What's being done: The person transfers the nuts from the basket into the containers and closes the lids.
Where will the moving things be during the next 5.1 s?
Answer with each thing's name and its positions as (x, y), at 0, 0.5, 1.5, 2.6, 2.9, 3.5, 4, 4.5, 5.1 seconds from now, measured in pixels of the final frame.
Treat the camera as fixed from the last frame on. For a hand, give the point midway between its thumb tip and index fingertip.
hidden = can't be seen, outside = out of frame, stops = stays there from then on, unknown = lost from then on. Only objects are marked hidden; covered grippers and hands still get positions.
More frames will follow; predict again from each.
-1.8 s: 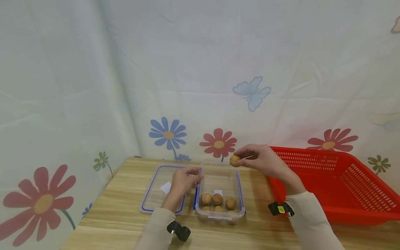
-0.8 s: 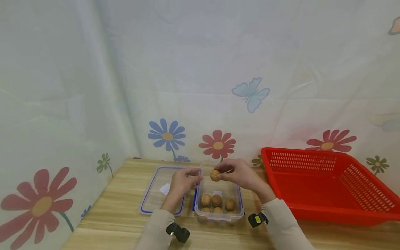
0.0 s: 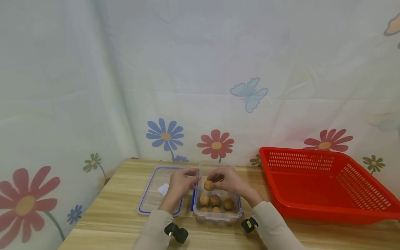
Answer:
clear plastic lid with blue seal: (162, 191) (162, 191) (162, 191) (162, 191) (162, 191) (162, 191) (164, 191) (158, 188) (157, 177)
left hand: (195, 172) (196, 172) (196, 172) (173, 162) (164, 162) (152, 169) (150, 177) (142, 180) (140, 170)
right hand: (205, 181) (203, 186) (203, 184) (183, 170) (177, 168) (173, 175) (172, 181) (172, 181) (175, 170)

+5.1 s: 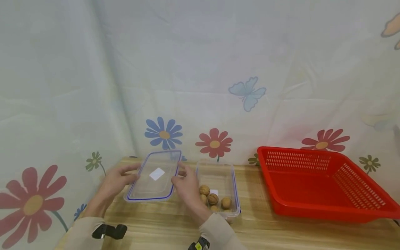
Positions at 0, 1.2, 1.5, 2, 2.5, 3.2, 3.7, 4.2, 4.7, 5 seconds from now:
clear plastic lid with blue seal: (155, 176) (200, 165) (205, 165) (208, 164) (211, 159) (214, 153) (215, 159) (215, 166) (216, 173) (216, 178)
left hand: (138, 169) (177, 157) (183, 157) (184, 156) (185, 153) (187, 154) (190, 153) (192, 157) (194, 163) (196, 167)
right hand: (173, 169) (217, 160) (222, 159) (227, 157) (229, 155) (230, 155) (231, 154) (230, 157) (230, 164) (230, 168)

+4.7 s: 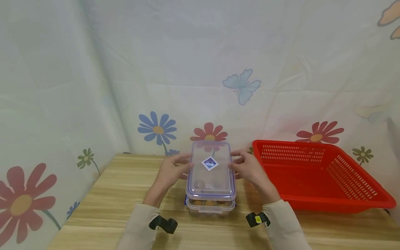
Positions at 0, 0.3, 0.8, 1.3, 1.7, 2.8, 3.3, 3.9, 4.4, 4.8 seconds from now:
clear plastic lid with blue seal: (211, 168) (211, 173) (211, 176) (211, 178) (210, 179) (207, 180) stops
left hand: (189, 159) (191, 163) (191, 166) (190, 169) (191, 170) (187, 171) stops
right hand: (225, 159) (225, 163) (224, 166) (223, 169) (223, 170) (221, 172) (222, 172) (220, 174) (222, 172) (223, 171)

